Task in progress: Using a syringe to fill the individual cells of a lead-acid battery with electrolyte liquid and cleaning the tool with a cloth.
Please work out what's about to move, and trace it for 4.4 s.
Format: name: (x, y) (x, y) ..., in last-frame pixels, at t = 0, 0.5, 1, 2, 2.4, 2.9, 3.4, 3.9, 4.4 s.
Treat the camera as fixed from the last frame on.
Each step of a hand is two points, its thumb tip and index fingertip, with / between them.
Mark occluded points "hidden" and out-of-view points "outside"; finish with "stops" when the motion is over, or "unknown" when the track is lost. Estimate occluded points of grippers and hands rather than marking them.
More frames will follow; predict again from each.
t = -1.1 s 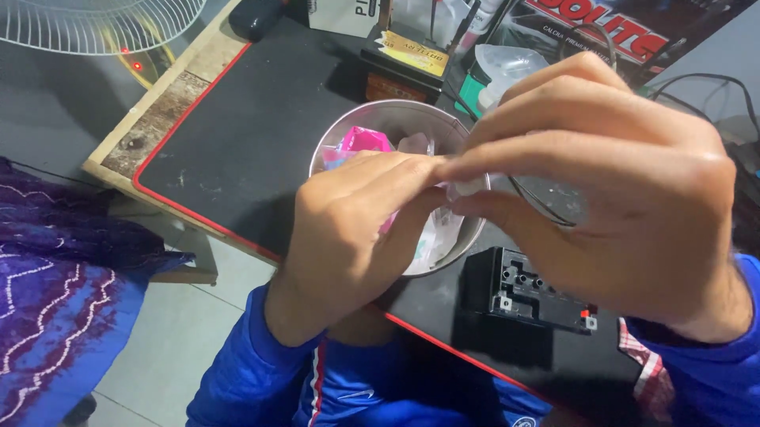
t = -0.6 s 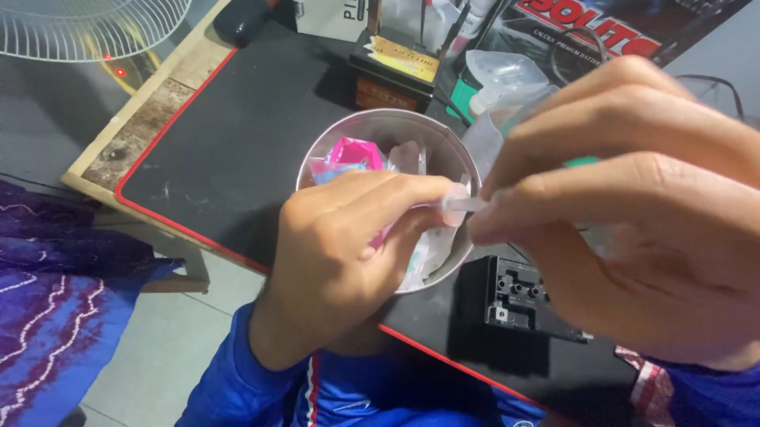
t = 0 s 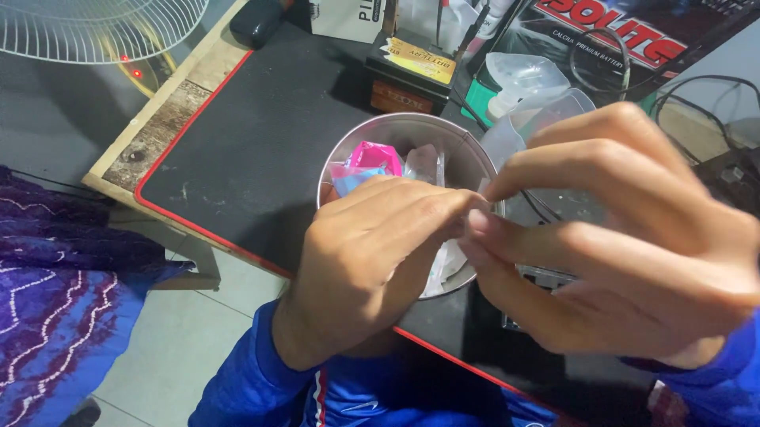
clear plastic syringe: (468, 221) (485, 227) (495, 222) (486, 222) (484, 224) (484, 227) (496, 233) (488, 230) (477, 232)
left hand: (453, 219)/(480, 206) (467, 227)/(484, 212) (447, 224)/(490, 211) (440, 229)/(482, 203) (439, 226)/(485, 210) (452, 234)/(485, 210) (460, 232)/(489, 217) (445, 231)/(488, 211) (447, 236)/(486, 213)
right hand: (468, 212)/(492, 228) (494, 228)/(490, 199) (594, 279)/(585, 217) (605, 298)/(611, 272) (533, 251)/(587, 268) (483, 237)/(488, 206) (552, 200)/(538, 220) (557, 248)/(571, 241) (484, 236)/(490, 239)

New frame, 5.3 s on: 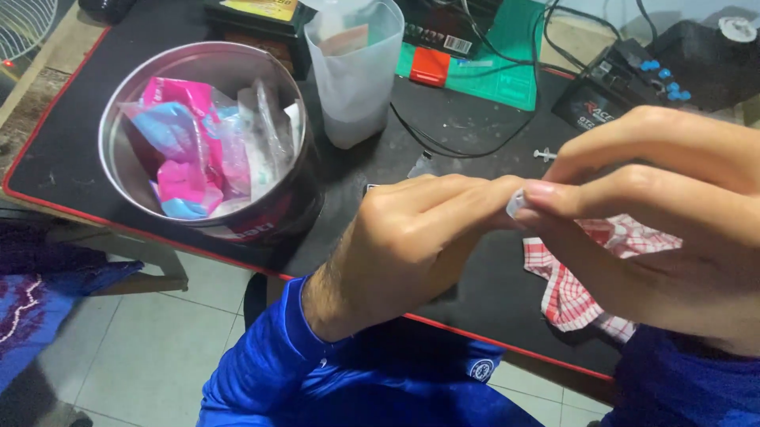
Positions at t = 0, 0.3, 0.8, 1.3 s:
clear plastic syringe: (514, 205) (512, 197) (505, 185) (498, 185)
left hand: (497, 206)/(523, 193) (507, 203)/(525, 187) (498, 190)/(517, 179) (494, 193)/(505, 180)
right hand: (524, 222)/(530, 215) (513, 199)/(539, 197) (510, 181)/(540, 189) (505, 173)/(547, 193)

